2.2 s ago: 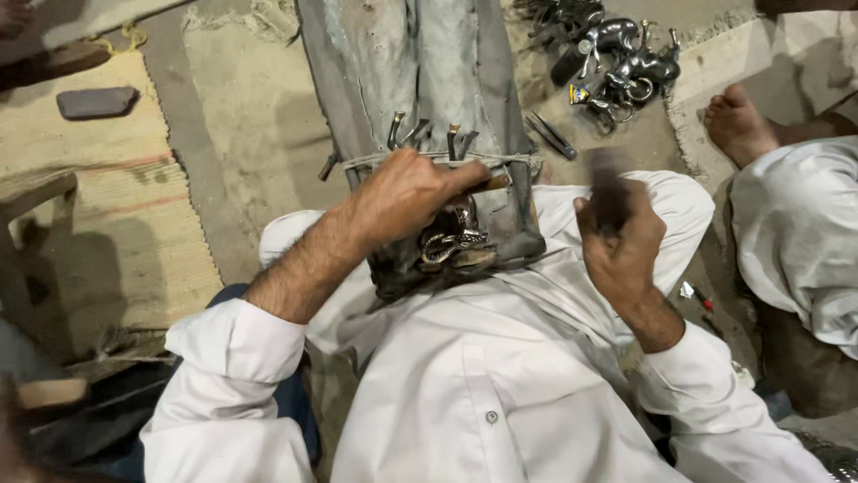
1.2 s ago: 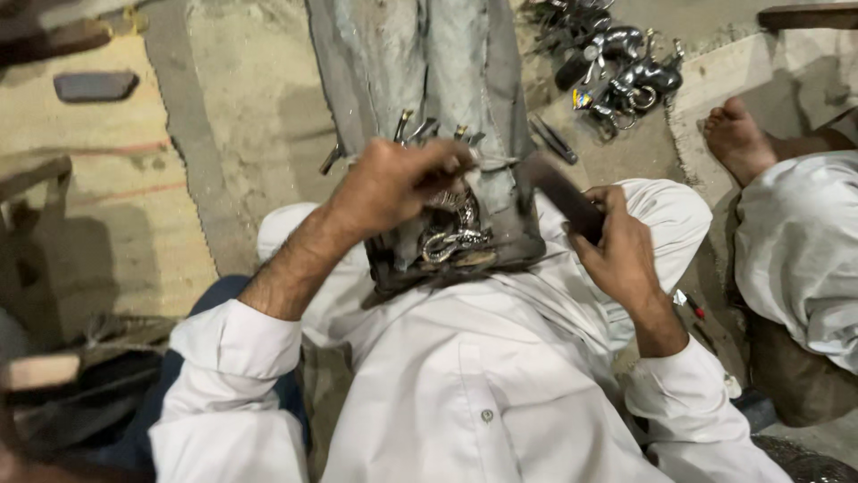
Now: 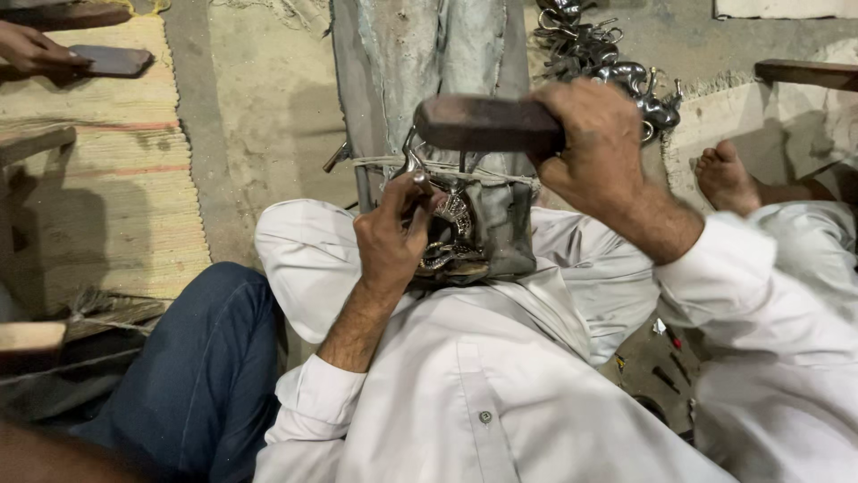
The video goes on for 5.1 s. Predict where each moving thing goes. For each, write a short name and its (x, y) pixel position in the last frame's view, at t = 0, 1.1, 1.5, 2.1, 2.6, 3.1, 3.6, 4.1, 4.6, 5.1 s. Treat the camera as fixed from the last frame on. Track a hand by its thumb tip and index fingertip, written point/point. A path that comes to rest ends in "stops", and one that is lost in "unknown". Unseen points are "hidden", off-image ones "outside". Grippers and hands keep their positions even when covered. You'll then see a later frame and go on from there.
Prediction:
dark wooden striking stick: (530, 127) (578, 105) (593, 110) (585, 105) (580, 111) (586, 109) (591, 133) (613, 140) (607, 155) (606, 165)
small metal chisel: (416, 192) (422, 196) (425, 199) (430, 202) (428, 202) (431, 199) (440, 197) (438, 199) (440, 199) (442, 189)
left hand: (438, 197)/(419, 169) (439, 201)/(425, 175) (435, 203)/(427, 176) (439, 205)/(434, 173) (441, 201)/(433, 169) (442, 201)/(437, 171) (441, 205)/(444, 169) (441, 206)/(448, 175) stops
right hand: (534, 123)/(532, 106) (575, 108)/(566, 94) (579, 120)/(565, 103) (592, 113)/(582, 91) (592, 122)/(578, 97) (595, 126)/(590, 104) (600, 138)/(586, 117) (605, 150)/(593, 131) (610, 170)/(591, 136) (607, 181)/(597, 143)

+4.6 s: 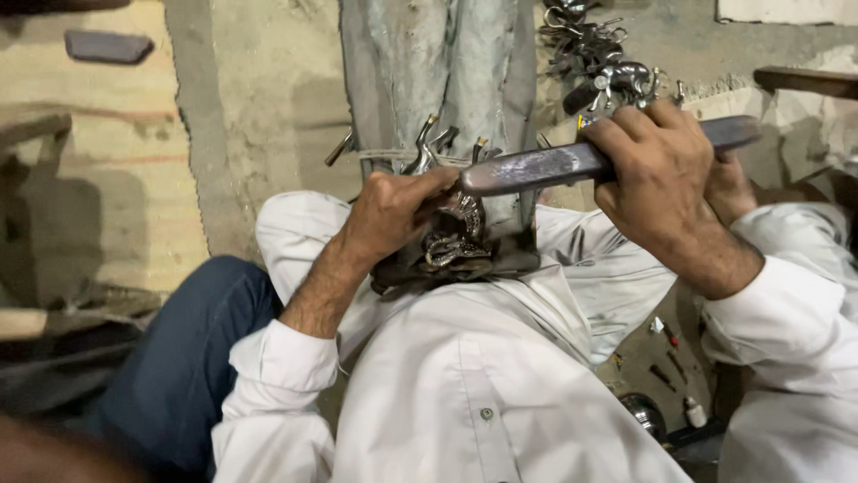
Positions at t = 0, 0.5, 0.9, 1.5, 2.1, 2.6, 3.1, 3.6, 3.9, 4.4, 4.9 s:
dark wooden striking stick: (610, 156) (608, 165) (570, 169) (608, 170) (613, 184) (610, 192) (572, 196) (585, 168) (593, 159) (623, 146) (619, 150)
small metal chisel: (442, 196) (444, 186) (449, 185) (461, 184) (465, 183) (473, 188) (444, 157) (469, 171) (470, 168) (471, 174) (468, 181)
left hand: (441, 208)/(455, 171) (441, 201)/(456, 168) (454, 196)/(461, 166) (458, 198)/(474, 168) (461, 198)/(483, 173) (464, 208)/(488, 177) (452, 184)/(464, 149) (464, 194)/(471, 160) (464, 194)/(471, 157) (461, 195)/(472, 165) (462, 199)/(477, 168)
right hand: (612, 170)/(595, 136) (609, 181)/(601, 143) (559, 201)/(576, 172) (610, 180)/(608, 156) (615, 199)/(606, 163) (621, 201)/(614, 171) (562, 226)/(574, 204) (593, 180)/(593, 156) (603, 172)/(602, 140) (600, 162)/(613, 139) (602, 169)/(616, 142)

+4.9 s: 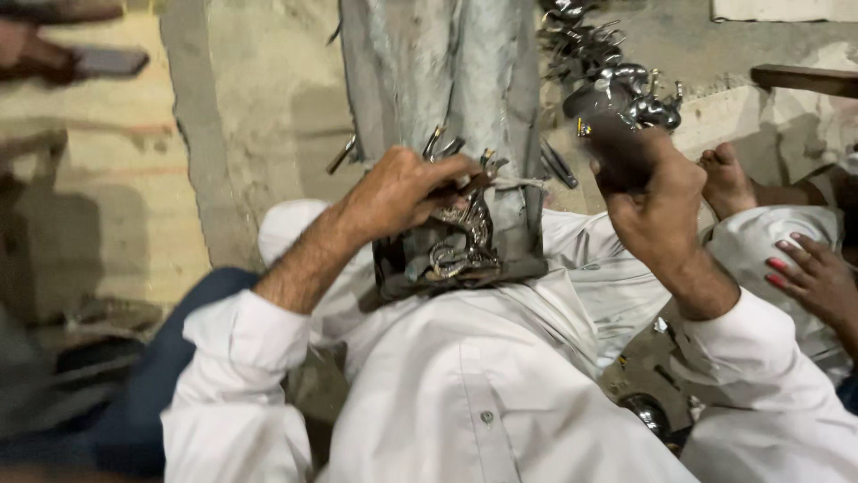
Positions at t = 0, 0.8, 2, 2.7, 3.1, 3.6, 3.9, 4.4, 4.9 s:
dark wooden striking stick: (621, 153) (574, 174) (610, 169) (568, 197) (588, 179) (609, 178) (591, 190) (602, 185) (547, 209)
small metal chisel: (469, 186) (473, 179) (479, 182) (475, 176) (478, 183) (484, 183) (481, 185) (482, 184) (425, 141)
left hand: (463, 205)/(478, 173) (466, 205)/(479, 169) (467, 202)/(485, 171) (460, 207)/(471, 168) (466, 201)/(480, 171) (468, 201)/(488, 172) (466, 200)/(488, 173) (461, 208)/(494, 176) (431, 170)/(422, 135)
right hand: (604, 172)/(617, 145) (580, 198)/(588, 166) (610, 184)/(612, 158) (559, 226)/(573, 204) (603, 194)/(603, 167) (599, 191)/(604, 172) (596, 197)/(598, 174) (605, 198)/(613, 174) (529, 249)/(534, 230)

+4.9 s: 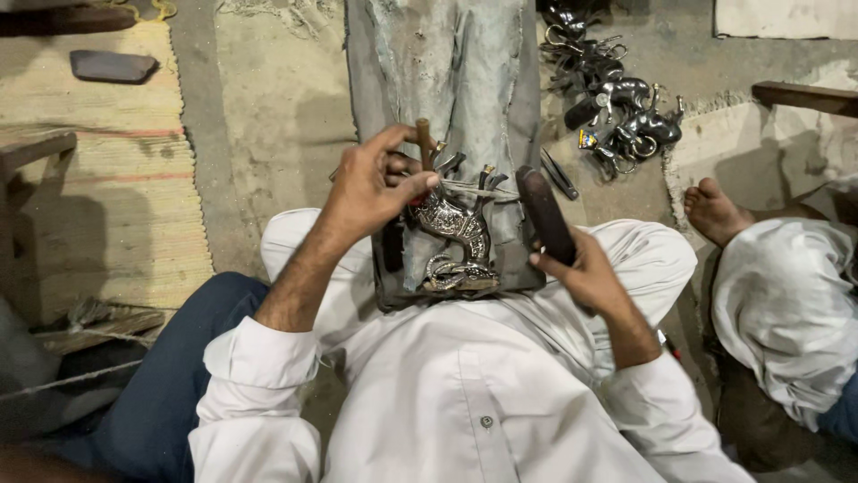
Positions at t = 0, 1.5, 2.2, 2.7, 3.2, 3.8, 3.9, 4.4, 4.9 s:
dark wooden striking stick: (547, 219) (583, 185) (600, 156) (584, 189) (582, 190) (611, 161) (577, 197) (575, 205) (604, 149)
small metal chisel: (426, 150) (477, 191) (475, 187) (477, 187) (480, 186) (480, 189) (480, 192) (476, 188) (476, 181)
left hand: (432, 178)/(424, 144) (470, 218)/(474, 177) (470, 215)/(472, 174) (468, 214)/(471, 176) (471, 214)/(475, 176) (470, 220)/(480, 181) (472, 219)/(482, 180) (467, 214)/(487, 177) (468, 211)/(474, 170)
right hand: (529, 258)/(534, 240) (580, 200)/(590, 170) (586, 194)/(600, 170) (587, 202)/(585, 177) (587, 203)/(588, 183) (579, 190)/(597, 173) (577, 208)/(581, 189) (580, 225)/(584, 198) (566, 184)/(585, 168)

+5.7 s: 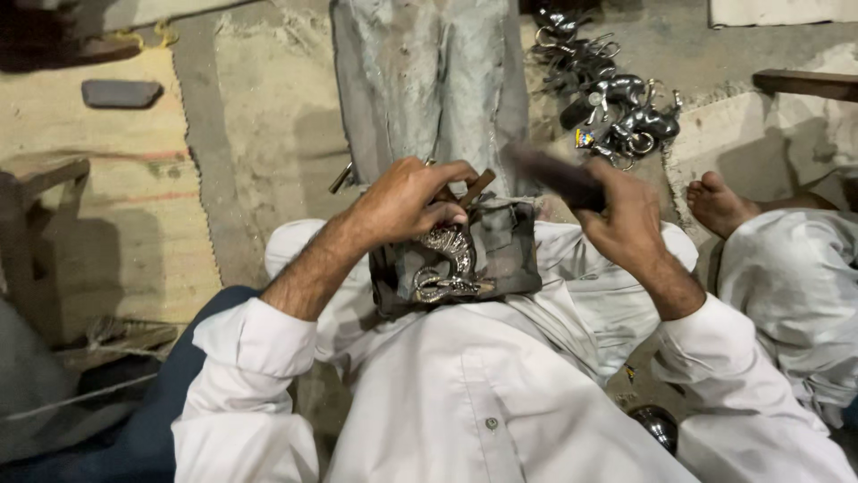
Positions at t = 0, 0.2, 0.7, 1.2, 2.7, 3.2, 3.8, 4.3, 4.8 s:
dark wooden striking stick: (574, 185) (573, 189) (579, 191) (549, 180) (570, 137) (576, 131) (574, 178) (528, 224) (531, 235)
small metal chisel: (475, 189) (477, 190) (474, 193) (440, 185) (448, 194) (452, 195) (446, 201) (417, 192) (483, 211)
left hand: (464, 224)/(472, 184) (470, 220)/(478, 181) (464, 225)/(474, 185) (449, 211)/(435, 170) (451, 218)/(443, 178) (453, 223)/(450, 184) (452, 224)/(448, 189) (431, 213)/(421, 180) (473, 241)/(490, 198)
right hand: (576, 204)/(581, 175) (577, 205)/(581, 180) (579, 209)/(588, 185) (547, 205)/(554, 176) (578, 150)/(564, 117) (574, 153)/(572, 128) (583, 192)/(571, 166) (513, 263)/(515, 237) (520, 272)/(522, 238)

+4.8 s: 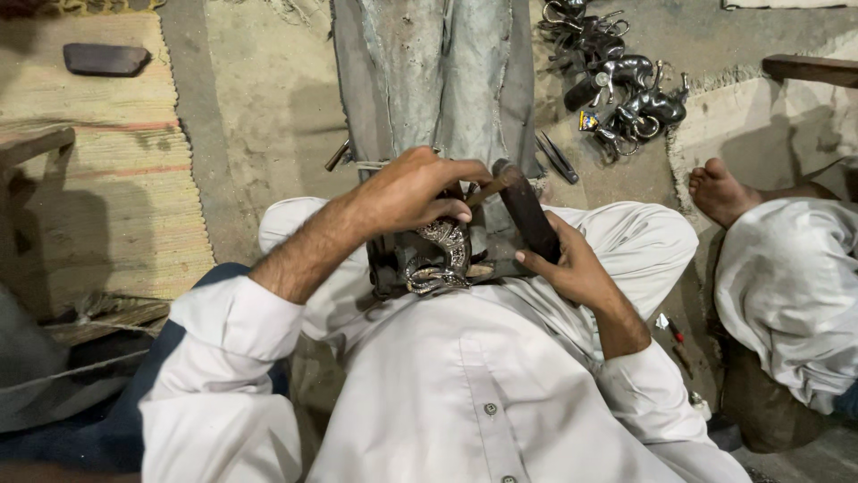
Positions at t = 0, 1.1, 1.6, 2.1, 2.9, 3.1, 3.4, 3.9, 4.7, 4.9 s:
dark wooden striking stick: (530, 219) (525, 170) (569, 82) (532, 83) (570, 77) (508, 80) (578, 93) (562, 101) (526, 86) (522, 80)
small metal chisel: (483, 193) (418, 200) (418, 200) (419, 195) (416, 198) (422, 216) (414, 206) (424, 209) (426, 198) (425, 197)
left hand: (471, 223)/(490, 180) (438, 208)/(413, 187) (436, 206)/(413, 202) (435, 206)/(416, 197) (441, 204)/(415, 196) stops
right hand: (517, 256)/(520, 221) (543, 194)/(537, 158) (518, 100)/(505, 81) (527, 94)/(507, 72) (543, 89)/(516, 80) (524, 89)/(505, 63) (571, 115)/(538, 91) (538, 103)/(534, 88) (543, 106)/(528, 73) (536, 98)/(524, 66)

